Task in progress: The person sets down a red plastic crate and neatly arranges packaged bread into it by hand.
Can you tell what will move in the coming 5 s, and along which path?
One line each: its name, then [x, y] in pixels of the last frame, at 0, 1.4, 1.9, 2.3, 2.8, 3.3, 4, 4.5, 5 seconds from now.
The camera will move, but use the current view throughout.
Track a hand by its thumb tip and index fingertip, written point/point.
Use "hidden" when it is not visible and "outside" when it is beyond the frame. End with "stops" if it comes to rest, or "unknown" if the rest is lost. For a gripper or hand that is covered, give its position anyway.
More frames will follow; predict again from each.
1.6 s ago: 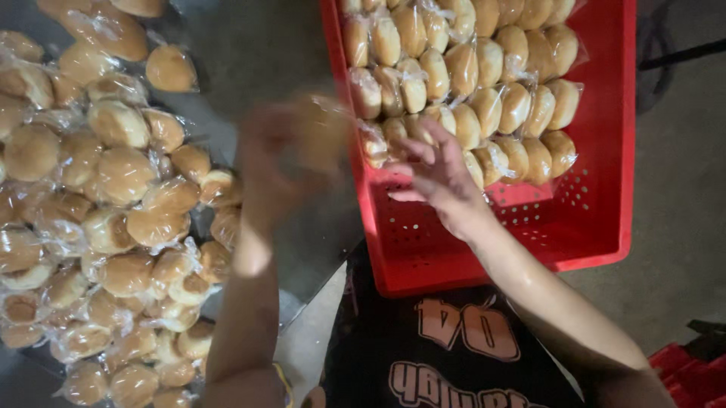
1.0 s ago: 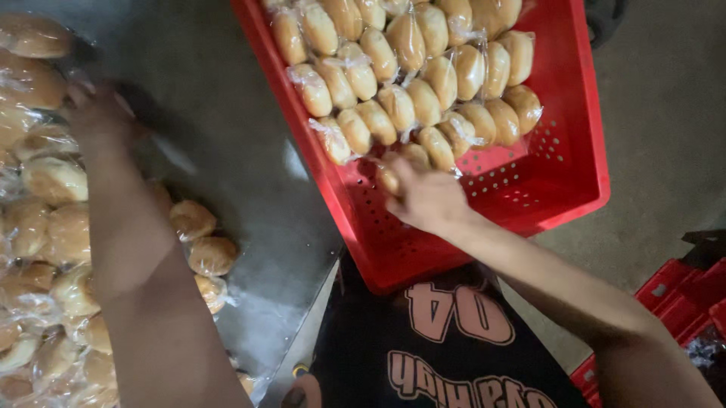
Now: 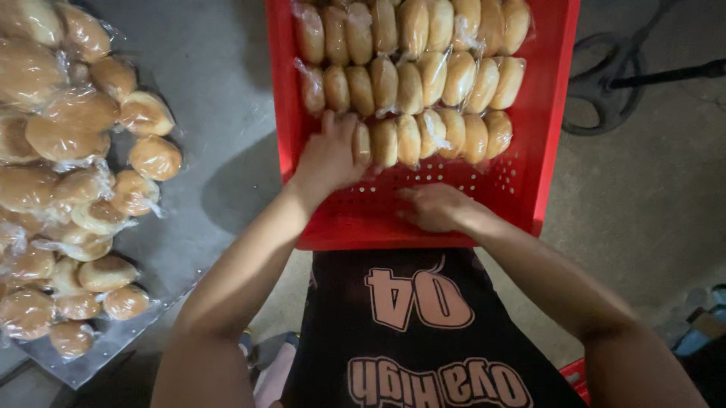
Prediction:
wrapped bun: [155, 158] [155, 152] [277, 143] [320, 161] [311, 142] stops
pair of wrapped buns: hidden hidden hidden hidden hidden hidden hidden [99, 197] [187, 193]
left hand: [365, 153]/[352, 117] [175, 159]/[127, 133] [298, 174]/[275, 108] [328, 133]/[327, 112] [339, 191]/[336, 182] [366, 195]/[362, 169] [208, 211]/[187, 196] [88, 193]/[64, 171] [90, 115]/[17, 83]
right hand: [397, 213]/[395, 189] [336, 167]/[329, 129] [339, 167]/[331, 125] [350, 169]/[342, 122] [383, 199]/[383, 181] [437, 185]/[433, 159] [382, 201]/[370, 176] [161, 244]/[153, 208] [186, 202]/[197, 176]

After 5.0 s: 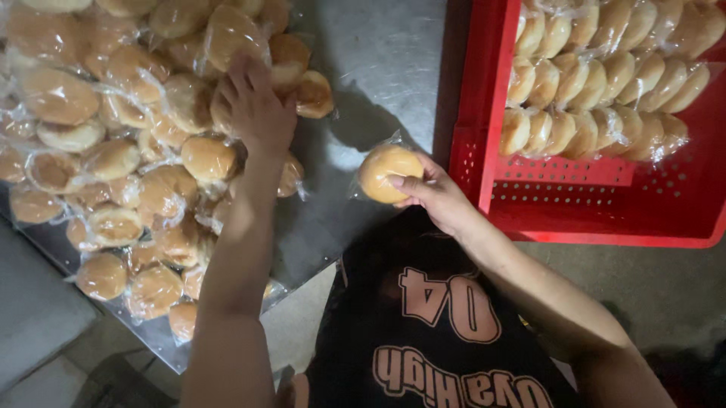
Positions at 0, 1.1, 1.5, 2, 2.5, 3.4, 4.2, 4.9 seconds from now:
pair of wrapped buns: [389, 173] [422, 238] [640, 200] [637, 182] [631, 187] stops
pair of pale wrapped buns: hidden hidden [339, 116] [600, 190] [590, 183] [606, 174] [579, 183] [579, 183]
pair of golden wrapped buns: hidden hidden hidden hidden hidden hidden [311, 94] [328, 105]
left hand: [295, 92]/[252, 54] [292, 128]/[283, 96] [356, 132]/[324, 98] [601, 183]/[564, 169] [585, 181]/[564, 168] [585, 187]/[572, 170] [271, 92]/[251, 40] [265, 126]/[270, 89]
right hand: [398, 182]/[394, 158] [446, 243]/[418, 208] [637, 205]/[644, 184] [673, 194]/[689, 175] [611, 219]/[596, 218] [609, 211]/[601, 209] [429, 193]/[421, 166] [324, 95]/[316, 88]

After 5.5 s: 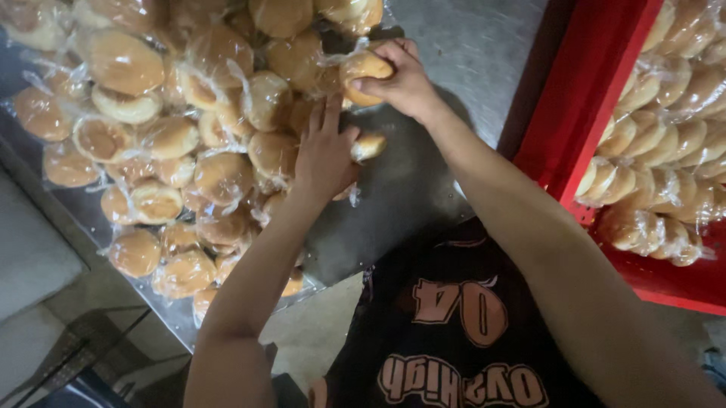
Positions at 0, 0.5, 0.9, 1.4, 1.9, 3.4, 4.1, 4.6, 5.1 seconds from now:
red plastic crate: [658, 125] [658, 125] [658, 125] [646, 136] [546, 184] [549, 196] stops
pair of golden wrapped buns: [365, 76] [652, 90] outside outside [679, 277] hidden [468, 252] [477, 244] [477, 244]
pair of pale wrapped buns: [363, 145] [358, 115] [465, 162] [514, 245] [383, 258] [413, 215] [441, 217] stops
wrapped bun: [338, 179] [338, 179] [338, 179] [338, 179] [338, 179] [339, 170] [378, 181] [410, 190] [410, 190]
left hand: [354, 161]/[357, 133] [356, 121]/[353, 87] [447, 170]/[445, 140] [504, 261]/[503, 218] [378, 280]/[381, 228] [346, 188]/[346, 168] [432, 228]/[426, 220] [455, 268]/[455, 245] [458, 261]/[447, 231]
right hand: [361, 83]/[372, 58] [673, 113]/[682, 89] outside outside [716, 302]/[694, 260] [408, 233]/[409, 209] [475, 260]/[474, 243] [484, 280]/[477, 261] [474, 278]/[467, 255]

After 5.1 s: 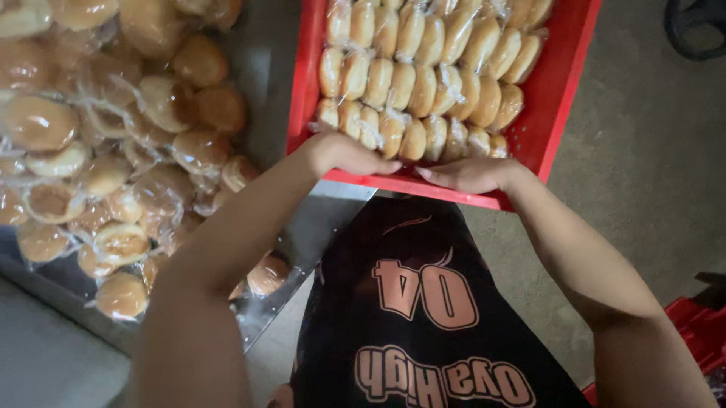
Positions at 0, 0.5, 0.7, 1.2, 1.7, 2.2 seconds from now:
red plastic crate: [437, 57] [437, 57] [427, 34] [405, 53] [417, 62] [417, 62]
wrapped bun: hidden hidden [157, 93] [167, 95] [342, 192] [404, 172]
wrapped bun: hidden hidden hidden hidden [360, 149] [511, 177]
left hand: [398, 167]/[386, 151] [203, 78]/[168, 62] [183, 95]/[111, 61] [182, 110]/[125, 51] [336, 204]/[317, 153] [412, 197]/[408, 147]
right hand: [420, 176]/[418, 167] [387, 205]/[377, 167] [391, 197]/[358, 176] [343, 258]/[330, 228] [360, 181]/[349, 119] [564, 171]/[502, 141]

